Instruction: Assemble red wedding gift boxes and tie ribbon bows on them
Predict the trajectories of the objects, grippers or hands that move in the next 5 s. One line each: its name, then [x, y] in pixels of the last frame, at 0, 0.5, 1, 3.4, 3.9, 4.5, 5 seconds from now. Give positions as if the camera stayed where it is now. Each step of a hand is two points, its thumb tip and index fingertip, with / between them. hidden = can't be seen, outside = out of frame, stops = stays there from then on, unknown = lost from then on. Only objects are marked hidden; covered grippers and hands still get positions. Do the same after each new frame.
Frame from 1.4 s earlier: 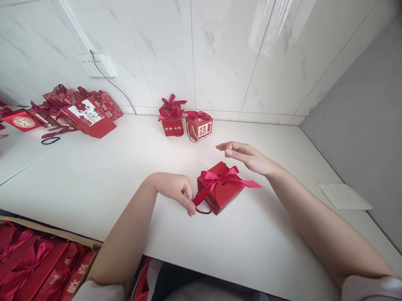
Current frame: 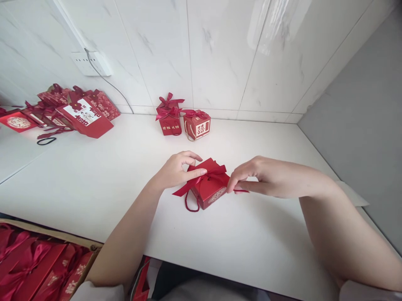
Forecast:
red gift box with ribbon bow and round gold emblem: [209, 183] [202, 175] [201, 172] [204, 165] [204, 163] [205, 163] [211, 166]
left hand: [207, 170]/[193, 177] [202, 163]/[194, 168] [199, 161]/[194, 165] unknown
right hand: [237, 189]/[230, 198] [222, 180]/[213, 185] [222, 186]/[216, 190] [228, 178]/[228, 184] [228, 174]/[225, 180] [228, 178]/[224, 181] [230, 177]/[225, 184]

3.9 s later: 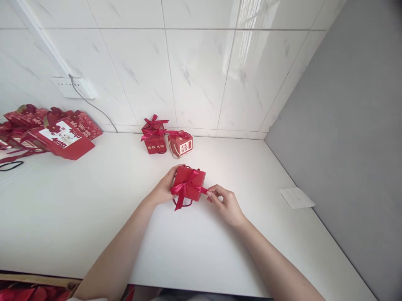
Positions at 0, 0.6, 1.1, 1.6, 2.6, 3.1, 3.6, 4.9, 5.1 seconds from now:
red gift box with ribbon bow and round gold emblem: [188, 183] [190, 183] [195, 186] [196, 181] [197, 179] [198, 179] [199, 180] stops
right hand: [209, 193]/[208, 197] [210, 195]/[207, 199] [211, 195]/[208, 201] [218, 186]/[212, 197] [204, 169]/[204, 175] [208, 168]/[211, 179] [209, 167]/[211, 179] [216, 186]/[221, 191] [221, 192]/[216, 182]

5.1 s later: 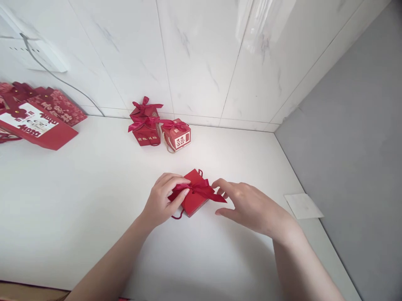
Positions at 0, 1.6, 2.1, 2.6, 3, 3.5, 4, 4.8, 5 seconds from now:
red gift box with ribbon bow and round gold emblem: [193, 192] [190, 188] [187, 179] [192, 162] [197, 158] [205, 153] [206, 154] [203, 154] [199, 155]
left hand: [185, 191]/[190, 184] [184, 185]/[182, 178] [188, 197]/[187, 176] unknown
right hand: [219, 209]/[215, 195] [215, 199]/[208, 205] [203, 197]/[202, 184] [191, 178]/[203, 160] [195, 172]/[211, 154] [201, 168]/[214, 155] [201, 169]/[214, 156] [198, 168]/[212, 153] [195, 171]/[208, 154]

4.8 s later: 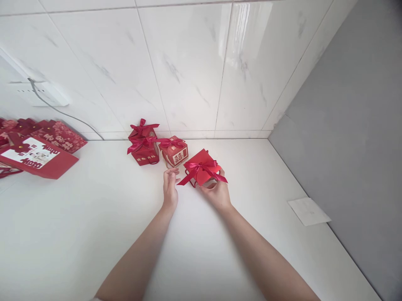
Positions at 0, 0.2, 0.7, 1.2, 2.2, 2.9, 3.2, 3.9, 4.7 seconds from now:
red gift box with ribbon bow and round gold emblem: [202, 169] [199, 171] [192, 175] [190, 178] [192, 203] [192, 202] [193, 205] [194, 207] [196, 208]
left hand: [174, 174]/[178, 170] [172, 175]/[179, 166] [179, 178]/[179, 165] [177, 176]/[179, 168] [175, 199]/[178, 185] [176, 192]/[175, 205] [179, 191]/[179, 204] [180, 191]/[188, 191] [181, 196]/[184, 208]
right hand: [199, 184]/[211, 167] [197, 187]/[208, 168] [195, 192]/[203, 172] [194, 194]/[205, 168] [224, 194]/[219, 186] [209, 197]/[214, 211] [211, 200]/[215, 213] [211, 209]/[219, 220] [222, 196]/[223, 204]

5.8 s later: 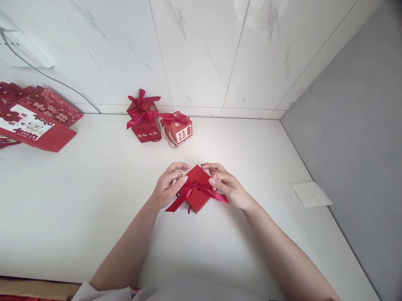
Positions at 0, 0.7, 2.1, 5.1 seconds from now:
red gift box with ribbon bow and round gold emblem: [197, 188] [197, 189] [207, 190] [197, 157]
left hand: [186, 177]/[181, 190] [185, 177]/[178, 190] [207, 186]/[199, 185] [182, 151]/[187, 146]
right hand: [212, 179]/[215, 192] [212, 179]/[218, 191] [210, 153]/[217, 175] [198, 173]/[216, 148]

